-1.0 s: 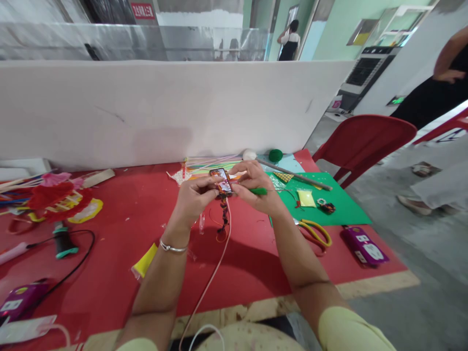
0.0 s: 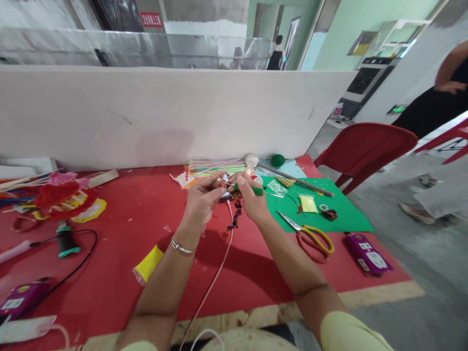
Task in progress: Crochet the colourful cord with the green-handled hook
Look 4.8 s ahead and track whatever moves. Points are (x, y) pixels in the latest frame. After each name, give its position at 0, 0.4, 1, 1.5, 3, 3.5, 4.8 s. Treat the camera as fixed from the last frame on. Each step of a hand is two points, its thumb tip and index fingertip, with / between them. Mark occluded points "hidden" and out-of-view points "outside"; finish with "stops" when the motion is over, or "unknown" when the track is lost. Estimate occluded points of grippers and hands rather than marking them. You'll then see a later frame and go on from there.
green-handled crochet hook: (255, 190) (255, 190) (250, 203) hidden (272, 194) (269, 191) (268, 190)
colourful braided cord: (236, 205) (236, 207) (231, 209) (226, 202) (222, 211) (227, 205) (227, 204)
left hand: (230, 190)/(226, 172) (229, 190)/(225, 174) (228, 189)/(223, 167) (227, 188)/(224, 171) (218, 199)/(225, 182) (223, 192)/(225, 184) (225, 188)/(223, 189)
right hand: (238, 177)/(230, 190) (238, 178)/(228, 192) (243, 200)/(230, 195) unknown

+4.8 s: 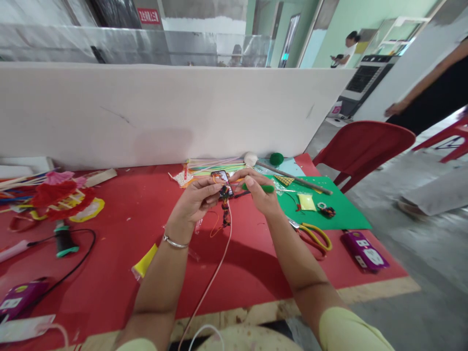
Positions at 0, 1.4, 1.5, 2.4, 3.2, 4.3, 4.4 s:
green-handled crochet hook: (265, 188) (267, 187) (267, 187) (265, 189) (255, 194) (253, 211) (256, 215)
left hand: (223, 186)/(220, 188) (223, 187)/(221, 187) (223, 187)/(222, 187) (224, 186)/(221, 190) (228, 190)/(225, 172) (231, 193)/(232, 185) (236, 193)/(236, 186)
right hand: (246, 178)/(236, 193) (246, 174)/(237, 190) (246, 174)/(237, 190) (244, 177)/(235, 191) (237, 181)/(228, 195) (239, 196)/(230, 202) (244, 196)/(233, 201)

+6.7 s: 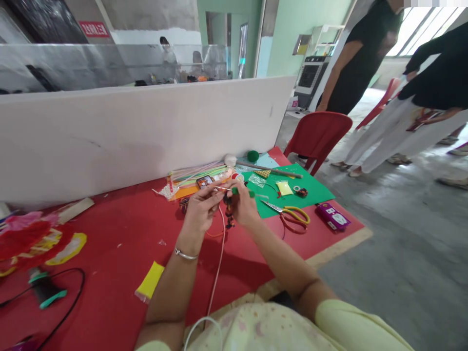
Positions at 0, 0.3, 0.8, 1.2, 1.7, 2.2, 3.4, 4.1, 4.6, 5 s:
green-handled crochet hook: (246, 194) (234, 188) (242, 186) (247, 178) (239, 212) (251, 185) (237, 201) (248, 197) (248, 203) (243, 210)
colourful braided cord: (228, 208) (226, 212) (223, 212) (221, 212) (221, 211) (220, 214) (215, 213) (210, 212) (209, 214) (213, 215)
left hand: (226, 195)/(222, 182) (223, 201)/(222, 186) (223, 200)/(222, 189) (220, 196)/(219, 189) (216, 199)/(218, 187) (219, 205)/(222, 197) (217, 191)/(210, 180) (213, 194)/(212, 184) (212, 199)/(215, 191) (212, 197)/(214, 189)
right hand: (235, 182)/(229, 194) (227, 179)/(226, 189) (228, 178)/(230, 188) (226, 181)/(231, 193) (219, 216)/(219, 206) (229, 192)/(235, 203) (231, 187)/(216, 183) (231, 199)/(223, 195) (230, 207)/(224, 200) (227, 211)/(227, 206)

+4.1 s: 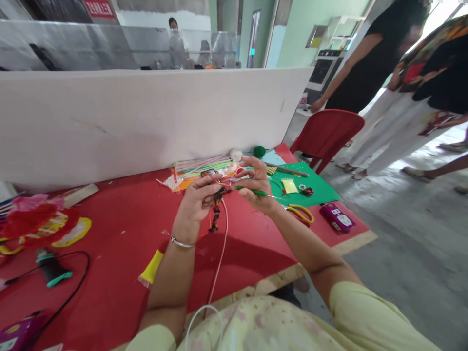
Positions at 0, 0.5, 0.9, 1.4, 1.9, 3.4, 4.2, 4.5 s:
green-handled crochet hook: (257, 193) (258, 198) (251, 206) (260, 204) (257, 187) (254, 193) (249, 179) (227, 164)
colourful braided cord: (217, 206) (217, 207) (221, 209) (216, 204) (222, 206) (225, 208) (223, 207) (220, 195)
left hand: (221, 187)/(221, 177) (221, 193)/(223, 184) (220, 190)/(223, 182) (220, 193)/(221, 184) (227, 192)/(227, 179) (229, 188)/(226, 175) (223, 182)/(219, 172) (209, 173)/(205, 174)
right hand: (240, 193)/(231, 189) (239, 201)/(232, 194) (234, 205)/(235, 200) (239, 203)/(230, 204) (239, 181)/(234, 192) (239, 181)/(228, 191) (231, 170)/(225, 182) (217, 181)/(217, 180)

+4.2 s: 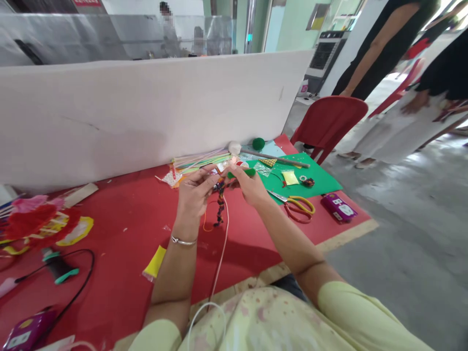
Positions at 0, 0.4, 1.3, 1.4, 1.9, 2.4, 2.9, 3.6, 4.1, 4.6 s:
green-handled crochet hook: (247, 173) (224, 158) (226, 159) (226, 158) (227, 158) (228, 159) (240, 166) (246, 187) (245, 164) hidden
colourful braided cord: (221, 202) (218, 190) (215, 186) (214, 186) (213, 186) (214, 186) (219, 185) (224, 186) (225, 204) (223, 202)
left hand: (220, 176)/(216, 167) (206, 168)/(202, 169) (209, 167)/(206, 168) (209, 167)/(206, 168) (210, 167)/(208, 169) (212, 168)/(209, 168) (217, 171)/(214, 169) (223, 178)/(218, 169) (223, 186)/(222, 176) (215, 181)/(214, 173)
right hand: (228, 164)/(223, 176) (214, 176)/(214, 175) (213, 172)/(214, 175) (213, 171)/(214, 176) (215, 172)/(216, 175) (214, 170)/(217, 176) (222, 167)/(221, 173) (233, 173)/(228, 181) (227, 169)/(229, 179) unknown

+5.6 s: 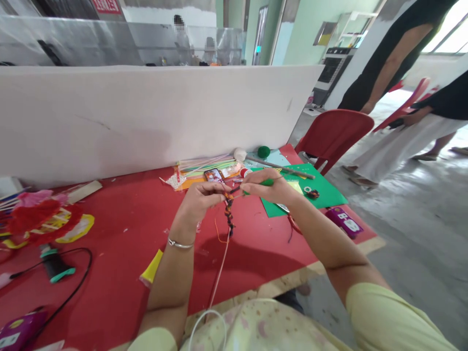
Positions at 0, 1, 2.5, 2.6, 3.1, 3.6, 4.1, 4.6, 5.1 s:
green-handled crochet hook: hidden (245, 197) (258, 190) (256, 193) (261, 197) (260, 198) (259, 201) (269, 187) (253, 198)
colourful braided cord: (228, 208) (228, 193) (235, 205) (234, 202) (226, 206) (219, 203) (221, 209) (219, 207) (228, 202)
left hand: (227, 197)/(230, 190) (226, 185)/(226, 176) (232, 190)/(230, 175) (232, 187)/(228, 172) (225, 192)/(229, 178) (225, 191)/(226, 180) (228, 192)/(226, 179) (228, 197)/(230, 186) (229, 184)/(226, 173)

